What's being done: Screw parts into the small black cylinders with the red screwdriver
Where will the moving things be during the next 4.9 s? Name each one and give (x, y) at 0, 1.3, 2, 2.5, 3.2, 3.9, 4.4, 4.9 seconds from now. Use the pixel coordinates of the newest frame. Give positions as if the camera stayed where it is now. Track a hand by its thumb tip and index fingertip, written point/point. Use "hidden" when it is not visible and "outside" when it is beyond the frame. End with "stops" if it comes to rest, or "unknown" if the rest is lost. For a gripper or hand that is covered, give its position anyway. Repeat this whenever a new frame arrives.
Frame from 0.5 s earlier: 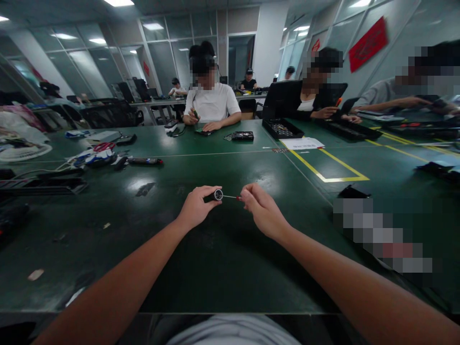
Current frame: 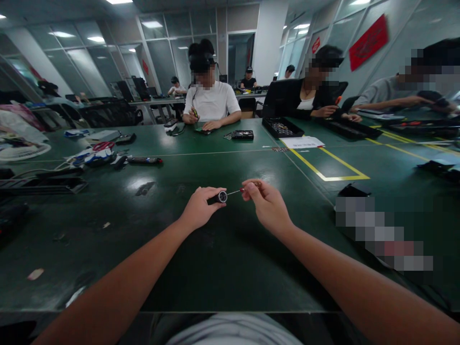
right hand: (246, 184)/(242, 187) (250, 182)/(247, 184) (250, 185)/(245, 183) (247, 187)/(243, 184) (247, 185)/(240, 188) (247, 187)/(243, 187) (250, 181)/(245, 184) (257, 177)/(252, 184)

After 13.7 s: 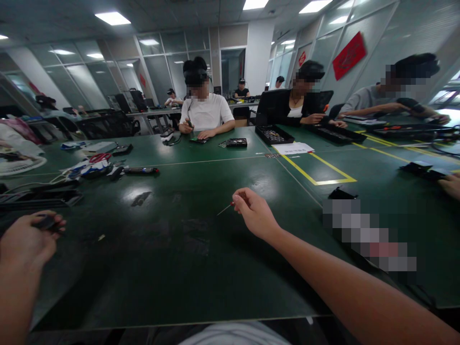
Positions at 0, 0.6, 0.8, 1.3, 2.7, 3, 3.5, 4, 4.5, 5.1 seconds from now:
small black cylinder with silver rim: (45, 223) (194, 191) (204, 204) (208, 206) (212, 207) stops
left hand: (60, 213)/(60, 212) (193, 190)/(197, 189) (206, 205)/(210, 205) (209, 214)/(214, 205) (220, 213)/(220, 205) stops

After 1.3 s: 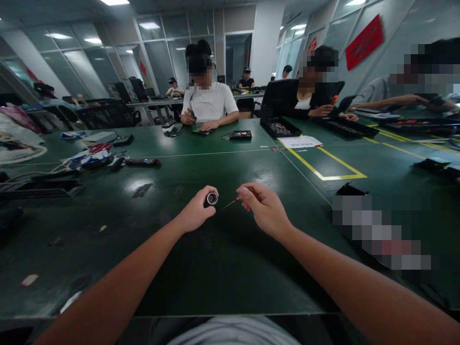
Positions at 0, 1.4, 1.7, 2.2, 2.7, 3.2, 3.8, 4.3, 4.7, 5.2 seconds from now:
red screwdriver: (236, 200) (240, 192) (238, 193) (237, 193) (236, 194) (237, 194) stops
left hand: (212, 208)/(217, 198) (223, 206)/(223, 199) stops
right hand: (240, 190)/(236, 194) (247, 186)/(243, 188) (245, 188)/(240, 189) (244, 189)/(239, 189) (242, 191)/(238, 192) (244, 189)/(240, 191) (245, 188)/(240, 186) (246, 186)/(236, 186) stops

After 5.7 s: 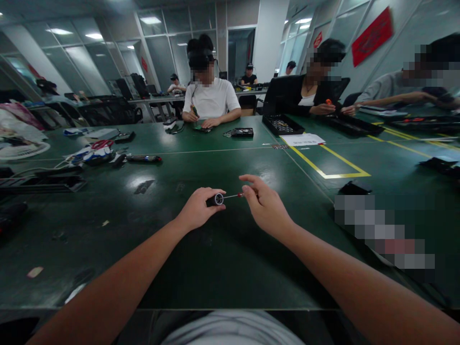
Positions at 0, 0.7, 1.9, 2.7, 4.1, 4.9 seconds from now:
red screwdriver: (239, 196) (238, 196) (246, 187) (244, 187) (240, 189) (248, 189)
right hand: (244, 187)/(238, 179) (244, 187)/(238, 188) (256, 175)/(253, 182) (250, 179)/(247, 183) (249, 183)/(243, 179) (259, 173)/(254, 182)

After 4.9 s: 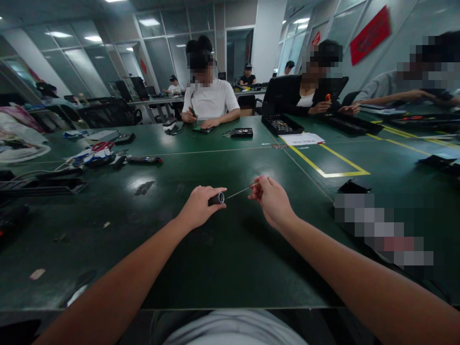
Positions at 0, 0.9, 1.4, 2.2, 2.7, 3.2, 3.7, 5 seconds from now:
red screwdriver: (248, 188) (244, 186) (243, 191) (240, 193) (241, 193) (239, 191) (249, 190) (243, 188)
right hand: (258, 173)/(254, 181) (251, 177)/(246, 181) (254, 177)/(244, 186) (249, 183)/(240, 185) (249, 181)/(241, 186) (247, 181)/(241, 188) (258, 174)/(253, 183) (250, 179)/(246, 183)

